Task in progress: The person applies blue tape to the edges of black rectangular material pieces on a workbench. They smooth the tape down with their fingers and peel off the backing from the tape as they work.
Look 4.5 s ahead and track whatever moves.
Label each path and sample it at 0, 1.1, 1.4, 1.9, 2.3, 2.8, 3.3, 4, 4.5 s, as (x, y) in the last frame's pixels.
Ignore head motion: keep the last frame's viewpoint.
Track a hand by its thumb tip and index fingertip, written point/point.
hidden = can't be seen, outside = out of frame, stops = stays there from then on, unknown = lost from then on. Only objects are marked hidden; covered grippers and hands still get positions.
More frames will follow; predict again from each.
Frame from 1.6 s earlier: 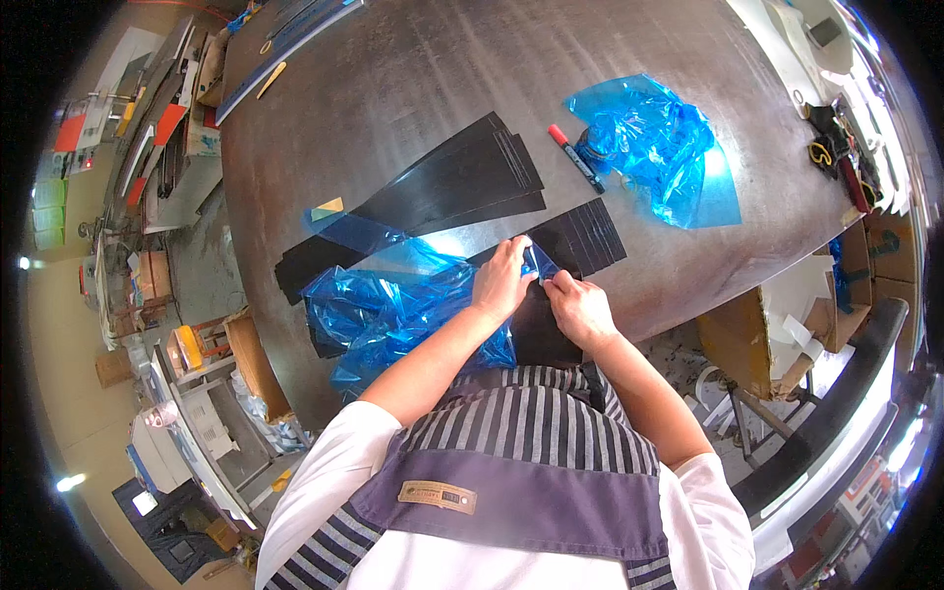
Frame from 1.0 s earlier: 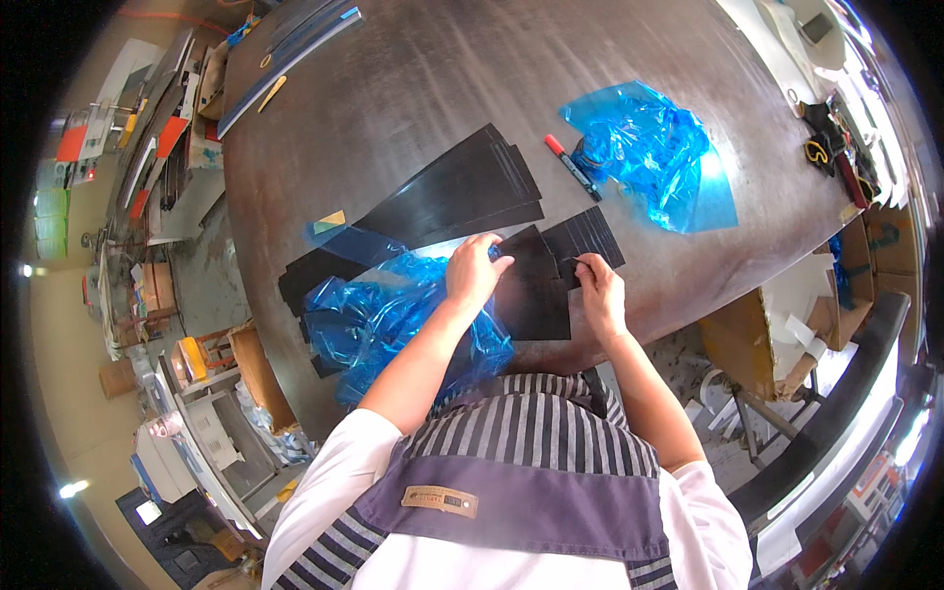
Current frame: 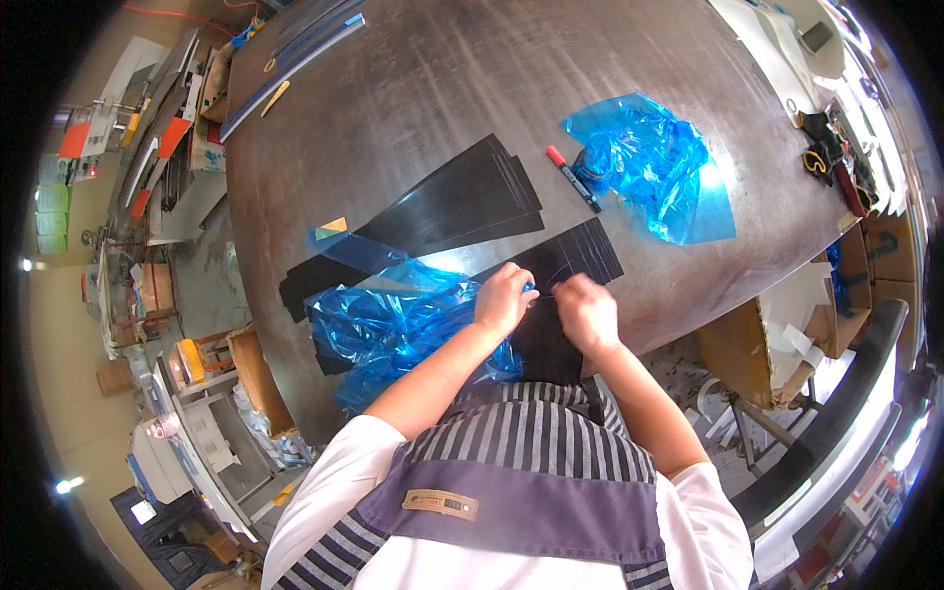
small piece of clear tape: hidden (573, 270) (586, 264) (582, 268) (580, 271) (576, 275) (582, 274) (589, 272) (627, 265)
left hand: (535, 295)/(530, 282) (517, 268)/(505, 256) (535, 294)/(533, 287) (538, 286)/(529, 280) (537, 287)/(535, 269) (547, 313)/(541, 310) (542, 302)/(556, 277) (513, 269)/(504, 254) (458, 269)/(455, 264)
right hand: (569, 293)/(568, 290) (582, 271)/(583, 269) (594, 265)/(592, 263) (576, 286)/(574, 285) (569, 299)/(565, 292) (587, 278)/(586, 274) (569, 306)/(566, 301) (597, 275)/(597, 269) (547, 329)/(533, 300)

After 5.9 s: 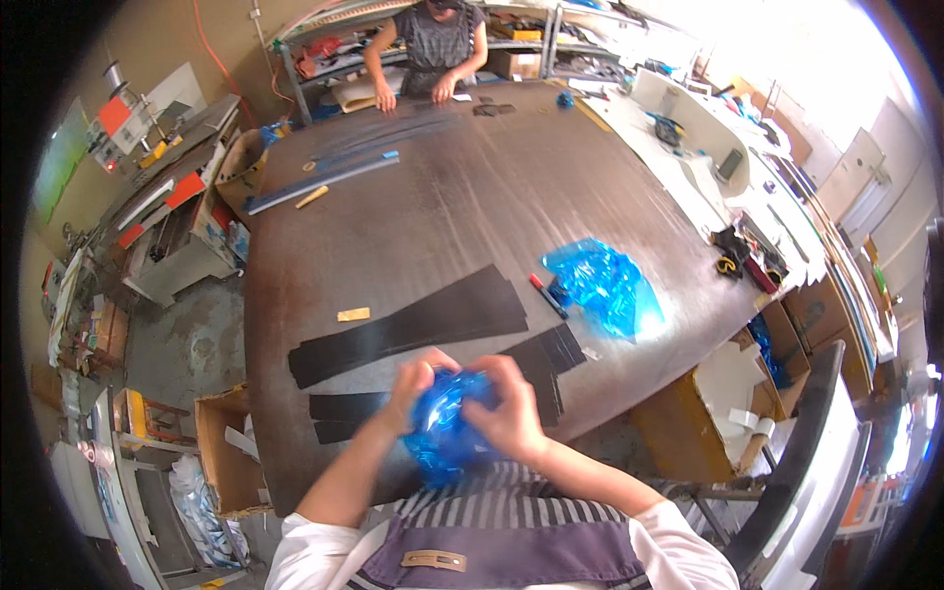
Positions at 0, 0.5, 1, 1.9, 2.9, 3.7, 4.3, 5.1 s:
crumpled blue plastic film: (447, 422) (498, 396) (623, 405) (819, 332) hidden hidden hidden hidden
left hand: (436, 366)/(455, 363) (494, 379)/(470, 343) (607, 377)/(619, 378) (678, 440)/(670, 424) (465, 455)/(469, 429) (464, 428)/(465, 386) (468, 427)/(472, 390) (466, 416)/(462, 378)
right hand: (467, 406)/(468, 369) (505, 405)/(505, 360) (630, 429)/(631, 402) (807, 341)/(823, 328) (580, 442)/(586, 401) (546, 408)/(560, 402) (556, 406)/(562, 390) (544, 378)/(549, 364)

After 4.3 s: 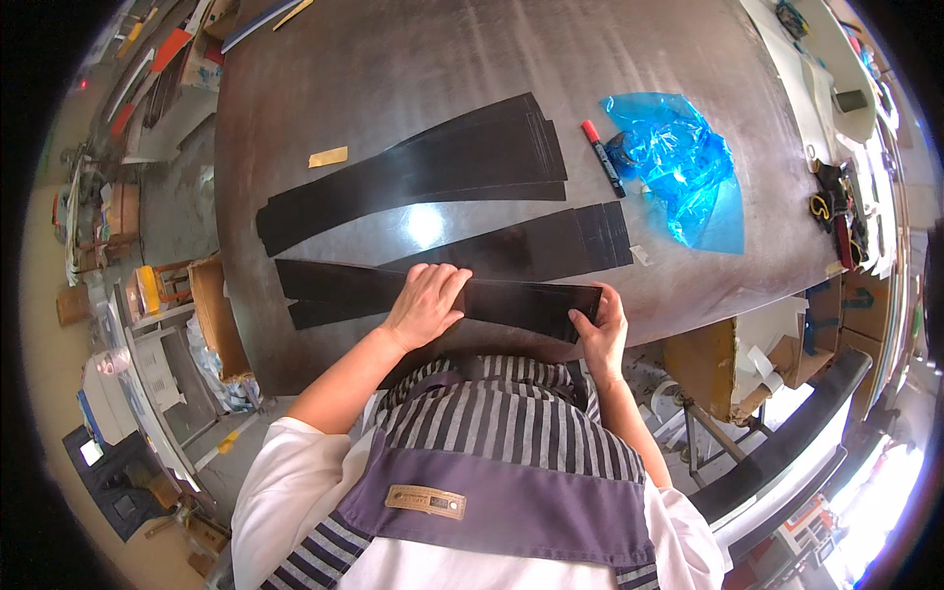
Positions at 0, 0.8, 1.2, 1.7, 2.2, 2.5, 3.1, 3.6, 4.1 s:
stack of black plastic strips: (440, 295) (439, 280) (424, 214) (421, 184) (421, 184) hidden hidden hidden hidden
black plastic strip: hidden hidden hidden (459, 273) (457, 269) (420, 199) (430, 190) stops
small piece of clear tape: (642, 255) (642, 255) (642, 255) (642, 255) (642, 255) (640, 255) (637, 256) (591, 260) (550, 276)
left hand: (458, 314)/(467, 272) (458, 297)/(457, 251) (429, 249)/(424, 186) (431, 220)/(435, 202) (453, 273)/(455, 246) (422, 200)/(431, 175) (492, 241)/(507, 222) (521, 276)/(535, 257) (532, 260)/(544, 242)
right hand: (572, 311)/(587, 291) (568, 267)/(579, 248) (557, 203)/(584, 181) (571, 215)/(573, 200) (563, 251)/(564, 242) (614, 237)/(626, 216) (641, 263)/(647, 258) (594, 273)/(594, 265) (562, 285)/(557, 277)

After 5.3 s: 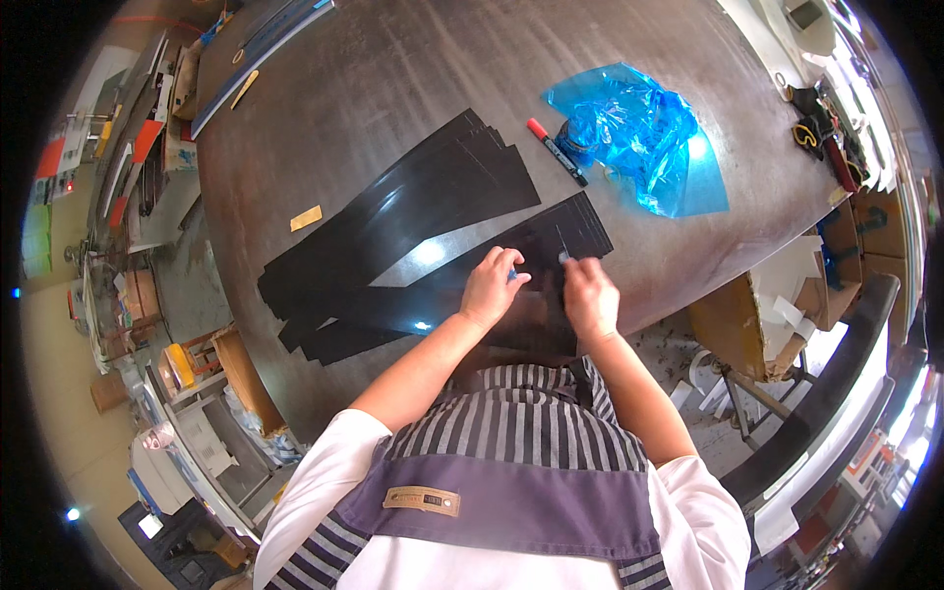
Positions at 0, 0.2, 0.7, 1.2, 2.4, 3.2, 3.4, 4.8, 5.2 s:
black plastic strip: (450, 277) (450, 277) (455, 278) (442, 287) (434, 290) (430, 287) (430, 287) hidden hidden
small piece of clear tape: (563, 258) (574, 260) (563, 263) (568, 261) (581, 240) hidden hidden (574, 251) (574, 252)
left hand: (526, 277)/(519, 263) (526, 278)/(518, 260) (527, 279)/(520, 249) (497, 231)/(493, 231) (531, 273)/(527, 269) (535, 274)/(530, 246) (532, 276)/(535, 253) (535, 271)/(530, 238) (539, 275)/(543, 258)
right hand: (568, 280)/(566, 270) (568, 282)/(566, 277) (564, 289)/(561, 284) (578, 266)/(575, 260) (589, 244)/(589, 241) (568, 278)/(564, 270) (561, 285)/(557, 280) (578, 267)/(574, 259) (574, 278)/(571, 272)

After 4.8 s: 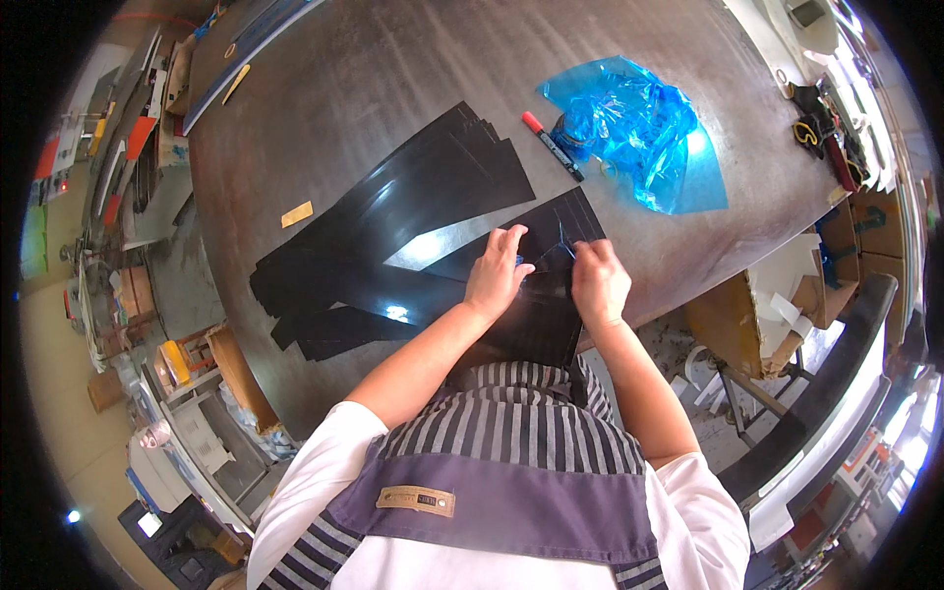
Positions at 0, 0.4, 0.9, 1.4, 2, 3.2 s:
black plastic strip: (454, 268) (456, 269) (446, 289) (427, 284) (435, 308) (435, 308)
left hand: (529, 268)/(524, 235) (533, 272)/(537, 255) (518, 245)/(516, 241) (490, 253)/(479, 246) (526, 256)/(519, 252) (550, 266)/(547, 262)
right hand: (573, 264)/(569, 256) (569, 275)/(566, 269) (578, 258)/(578, 252) (591, 241)/(593, 235) (565, 269)/(564, 264) (587, 259)/(585, 252)

